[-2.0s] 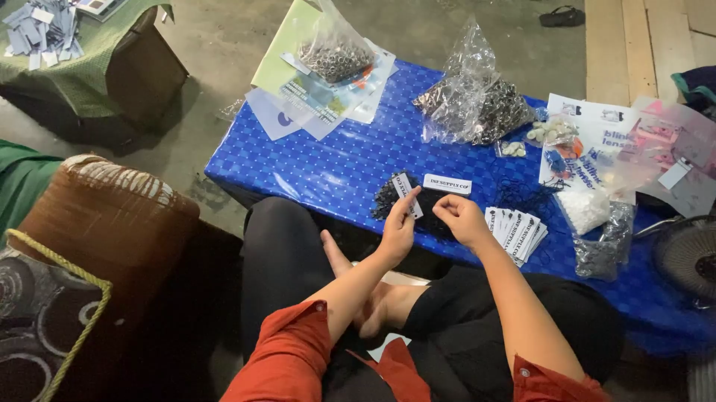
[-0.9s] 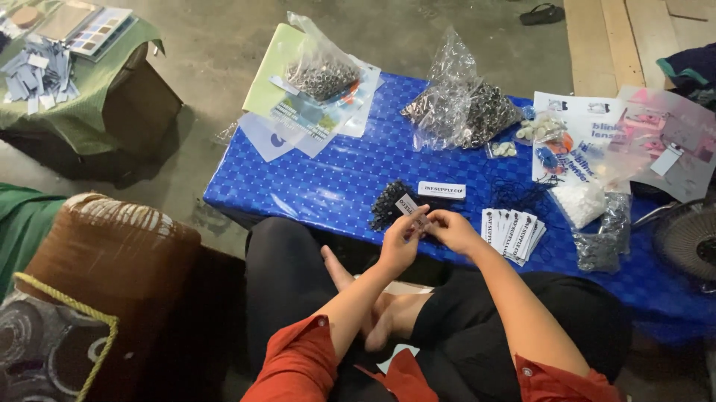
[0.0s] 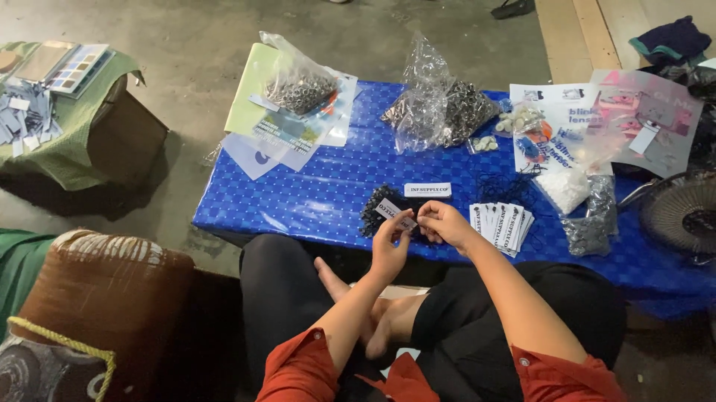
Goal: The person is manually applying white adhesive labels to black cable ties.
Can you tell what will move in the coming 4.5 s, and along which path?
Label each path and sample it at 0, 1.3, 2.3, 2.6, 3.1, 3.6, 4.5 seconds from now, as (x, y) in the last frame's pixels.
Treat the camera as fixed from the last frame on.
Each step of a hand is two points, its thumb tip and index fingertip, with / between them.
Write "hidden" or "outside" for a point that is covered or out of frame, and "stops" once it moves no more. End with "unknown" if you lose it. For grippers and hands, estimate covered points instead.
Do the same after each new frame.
white printed tag: (394, 213) (393, 212) (393, 219) (398, 222) (455, 225) (481, 221) (482, 224)
thin black string tie: (415, 219) (446, 205) (412, 224) (420, 221) (470, 196) (491, 191) (487, 185)
left hand: (406, 233)/(409, 209) (410, 226)/(405, 208) (414, 228)/(373, 205) (406, 224)/(378, 208) (446, 243)/(444, 225) (482, 243)/(481, 232) (452, 233)/(458, 226)
right hand: (419, 221)/(418, 219) (487, 180)/(489, 180) (415, 227)/(409, 225) (419, 223)/(418, 220) (476, 179)/(478, 175) (497, 175)/(498, 177) (496, 188)/(502, 182)

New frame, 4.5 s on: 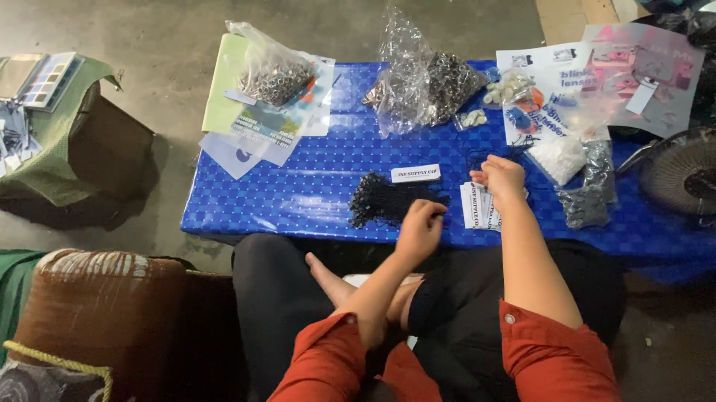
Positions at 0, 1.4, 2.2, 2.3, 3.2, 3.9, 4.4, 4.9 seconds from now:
white printed tag: (415, 172) (420, 173) (418, 172) (414, 171) (358, 205) (357, 206) (356, 207) (346, 211)
white printed tag: hidden hidden hidden hidden (341, 197) (422, 161) (416, 170) (413, 169)
left hand: (438, 218)/(444, 211) (363, 221)/(370, 218) (362, 223)/(369, 219) (363, 222)/(370, 219) (338, 205)/(339, 209) (344, 205)/(344, 206) (341, 205)/(341, 207) (327, 205)/(334, 213)
right hand: (483, 166)/(490, 158) (440, 177)/(438, 166) (438, 175)/(435, 165) (434, 176)/(431, 164) (380, 220)/(381, 217) (446, 165)/(446, 160) (441, 168)/(442, 158) (382, 223)/(388, 221)

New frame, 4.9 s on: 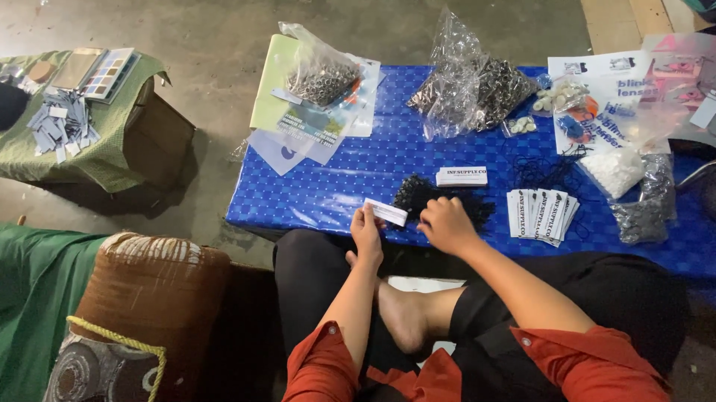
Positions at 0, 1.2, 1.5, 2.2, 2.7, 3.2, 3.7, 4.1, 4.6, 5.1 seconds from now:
white printed tag: (386, 212) (379, 233) (382, 233) (398, 239) (399, 240) (402, 250) (391, 241) (390, 239) (396, 242) (406, 251)
thin black string tie: hidden (398, 222) (399, 225) (431, 194) (509, 151) (424, 212) (430, 218) (461, 199) (431, 204) (413, 217)
left hand: (367, 205)/(374, 214) (367, 206)/(366, 216) (373, 206)/(371, 216) (396, 210)/(394, 219) (398, 211)/(395, 219) (413, 219)/(421, 215) (392, 209)/(397, 207) (390, 208)/(394, 204) (400, 211)/(405, 206) (413, 217)/(419, 212)
right hand: (420, 227)/(428, 225) (412, 232)/(407, 226) (412, 241)/(412, 236) (447, 180)/(445, 177) (519, 145)/(518, 143) (434, 204)/(430, 202) (442, 217)/(442, 218) (473, 200)/(476, 204) (448, 207)/(445, 194) (415, 219)/(417, 226)

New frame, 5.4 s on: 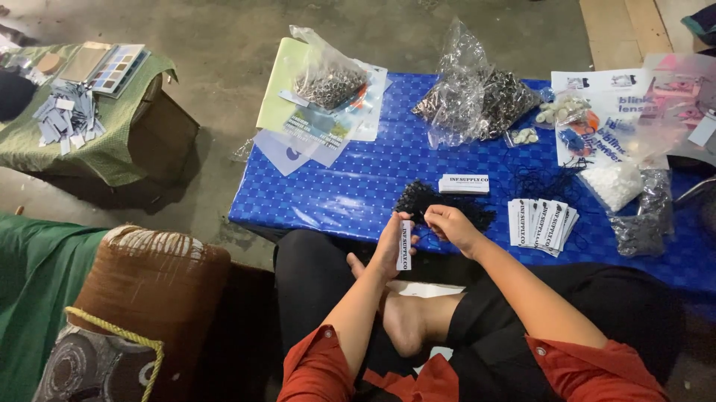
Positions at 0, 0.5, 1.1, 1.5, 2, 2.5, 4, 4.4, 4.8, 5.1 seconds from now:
white printed tag: (404, 246) (410, 248) (412, 251) (412, 252) (416, 233) (409, 234) (499, 243) (516, 217) (515, 213) (514, 211)
thin black string tie: (421, 219) (415, 227) (415, 226) (420, 225) (420, 224) (427, 219) (532, 188) (546, 175) stops
left hand: (395, 212)/(410, 215) (396, 212)/(411, 228) (406, 215)/(415, 231) (417, 222)/(417, 231) (425, 230)/(418, 227) (424, 226)/(424, 226) (489, 250)/(497, 245) (515, 235)/(527, 230) (523, 233)/(527, 222) (519, 240)/(527, 227)
right hand: (424, 215)/(428, 227) (418, 224)/(426, 234) (416, 231)/(419, 241) (415, 227)/(417, 226) (421, 227)/(421, 223) (429, 216)/(429, 215) (568, 148)/(573, 150) (590, 147)/(594, 149) (594, 145)/(596, 145) (585, 147)/(589, 146)

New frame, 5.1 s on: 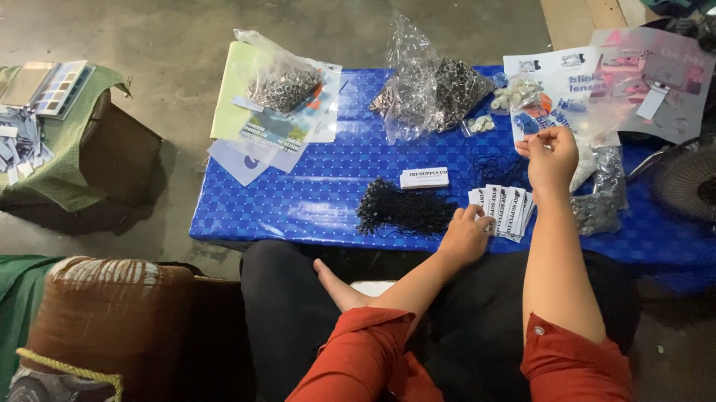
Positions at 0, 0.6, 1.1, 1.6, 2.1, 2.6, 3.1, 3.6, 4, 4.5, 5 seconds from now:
white printed tag: (424, 175) (424, 175) (424, 175) (421, 176) (425, 157) (428, 150) (374, 194) (389, 183) (366, 207) (369, 217) (372, 219)
left hand: (484, 234)/(491, 221) (470, 250)/(479, 238) (400, 245)/(407, 236) (360, 227)/(366, 221) (377, 232)/(376, 228) (367, 212)/(370, 212) (366, 210)/(367, 207) (351, 212)/(349, 203) (366, 210)/(367, 206) (382, 226)/(384, 224) (378, 230)/(381, 223)
right hand: (535, 138)/(538, 136) (497, 160)/(498, 150) (444, 182)/(439, 168) (444, 176)/(438, 174) (448, 164)/(443, 161) (450, 161)/(445, 158) (390, 200)/(386, 198) (415, 182)/(411, 181) (380, 219)/(376, 218) (391, 207)/(383, 196) (426, 186)/(420, 191)

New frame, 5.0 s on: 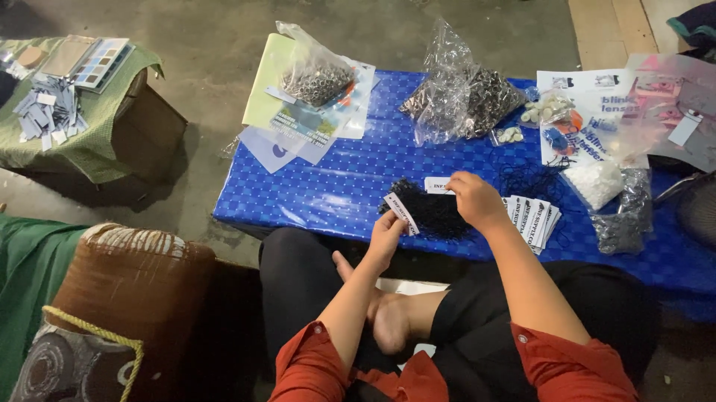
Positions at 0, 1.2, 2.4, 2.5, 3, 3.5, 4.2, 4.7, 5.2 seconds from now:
white printed tag: (401, 213) (411, 221) (417, 227) (418, 227) (416, 227) (467, 227) (500, 215) stops
thin black string tie: (444, 190) (419, 200) (421, 208) (427, 202) (451, 188) (498, 182) (533, 178) (532, 179) (527, 177)
left hand: (405, 225)/(409, 219) (410, 232)/(411, 222) (412, 236)/(417, 227) (412, 235)/(417, 226) (412, 236)/(416, 225) (458, 242)/(461, 235) (513, 242)/(522, 226) (514, 254)/(524, 233) (498, 261)/(508, 247)
right hand: (456, 187)/(449, 191) (425, 205)/(426, 202) (422, 208)/(421, 201) (430, 199)/(430, 193) (487, 163)/(490, 159) (536, 147)/(537, 145) (584, 149)/(581, 145) (578, 153)/(572, 148) (554, 157)/(556, 155)

